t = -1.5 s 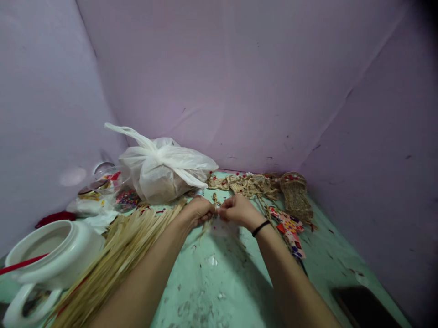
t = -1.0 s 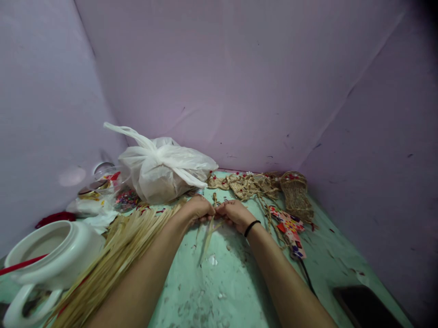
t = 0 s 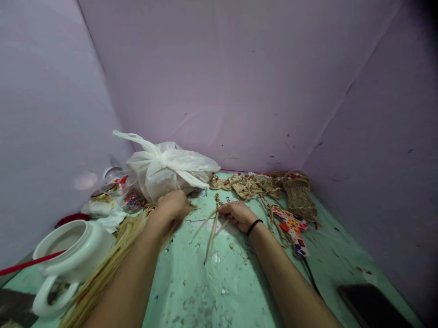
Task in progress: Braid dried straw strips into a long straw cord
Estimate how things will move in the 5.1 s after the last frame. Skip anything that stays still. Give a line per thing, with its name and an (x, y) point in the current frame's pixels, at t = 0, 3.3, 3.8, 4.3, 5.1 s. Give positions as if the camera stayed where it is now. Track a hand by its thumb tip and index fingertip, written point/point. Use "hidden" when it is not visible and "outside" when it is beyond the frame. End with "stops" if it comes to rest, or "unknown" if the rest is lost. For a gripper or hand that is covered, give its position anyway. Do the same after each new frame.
dried straw strip: hidden (254, 254) (243, 256) (234, 257) (241, 256)
left hand: (187, 211)/(186, 211) (216, 210)/(218, 212) (217, 212)/(214, 210) (216, 210)/(210, 206) (217, 211)/(209, 210)
right hand: (220, 211)/(222, 212) (222, 213)/(222, 213) (222, 212)/(219, 215) (217, 216)/(216, 220) (215, 217)/(215, 217)

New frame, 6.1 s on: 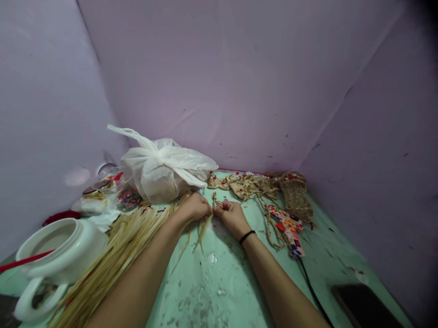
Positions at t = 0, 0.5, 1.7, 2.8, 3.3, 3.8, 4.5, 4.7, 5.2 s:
right hand: (214, 210)/(216, 214) (218, 214)/(219, 214) (216, 218)/(214, 223) (218, 217)/(222, 216) (217, 218)/(216, 219) (218, 220)/(219, 226) (215, 217)/(218, 220) (217, 217)/(219, 218) (216, 220)/(217, 220)

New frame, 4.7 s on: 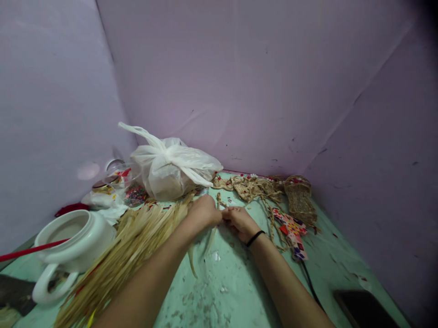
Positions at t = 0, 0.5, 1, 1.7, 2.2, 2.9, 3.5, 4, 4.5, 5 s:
dried straw strip: hidden hidden hidden (191, 234) (189, 237) (193, 247) (200, 251) (203, 254) (206, 257) hidden
left hand: (217, 220)/(215, 220) (214, 205)/(214, 213) (218, 218)/(215, 217) (194, 201)/(194, 202) (201, 208)/(201, 208) (220, 216)/(210, 220) (217, 219)/(216, 221) (219, 219)/(216, 220) (221, 218)/(217, 217) (219, 216)/(213, 215)
right hand: (221, 217)/(224, 218) (221, 219)/(222, 220) (223, 220)/(221, 221) (223, 222)/(222, 220) (222, 220)/(222, 219) (222, 219)/(223, 220) (220, 219)/(221, 220) (221, 221)/(221, 223) (223, 222)/(224, 228) (220, 216)/(221, 218)

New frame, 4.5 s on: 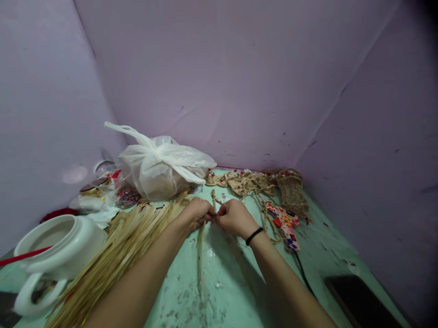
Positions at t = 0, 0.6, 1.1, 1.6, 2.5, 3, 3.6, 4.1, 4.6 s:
left hand: (215, 215)/(210, 214) (213, 213)/(206, 212) (210, 217)/(212, 218) (216, 216)/(214, 204) (214, 216)/(210, 217) (210, 216)/(206, 213) (210, 214)/(205, 211) (209, 215)/(209, 217) (203, 216)/(203, 220)
right hand: (217, 219)/(218, 225) (214, 213)/(214, 215) (214, 215)/(216, 219) (216, 218)/(215, 218) (214, 214)/(215, 215) (215, 215)/(217, 219) (212, 220)/(213, 226) (211, 217)/(211, 219) (211, 212)/(212, 217)

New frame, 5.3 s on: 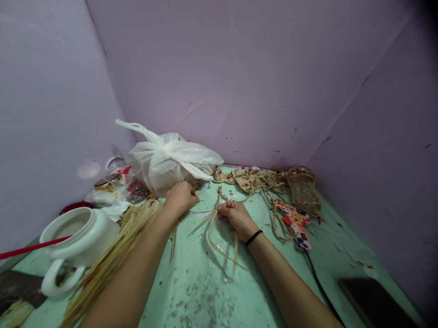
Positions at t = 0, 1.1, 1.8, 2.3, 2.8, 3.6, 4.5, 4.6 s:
dried straw strip: (174, 235) (197, 221) (199, 245) (216, 265) (219, 263) (220, 278) hidden hidden
left hand: (193, 199)/(192, 198) (215, 212)/(209, 210) (219, 215)/(214, 212) (217, 213)/(217, 215) (218, 212)/(217, 212) (217, 214)/(211, 211) (216, 215)/(211, 215) (216, 214)/(213, 215)
right hand: (217, 208)/(220, 214) (217, 210)/(218, 214) (221, 211)/(223, 212) (219, 211)/(221, 214) (219, 212)/(221, 214) (220, 220)/(220, 225) (232, 198)/(231, 191) (224, 204)/(222, 199)

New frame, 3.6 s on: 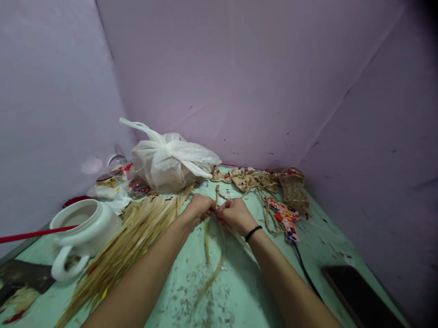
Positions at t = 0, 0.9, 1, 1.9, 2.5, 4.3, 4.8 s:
left hand: (214, 209)/(209, 206) (214, 210)/(209, 210) (214, 209)/(211, 210) (218, 221)/(218, 219) (214, 215)/(213, 217) (216, 213)/(214, 216) (213, 215)/(211, 219)
right hand: (218, 215)/(218, 219) (229, 195)/(228, 188) (222, 201)/(220, 196) unknown

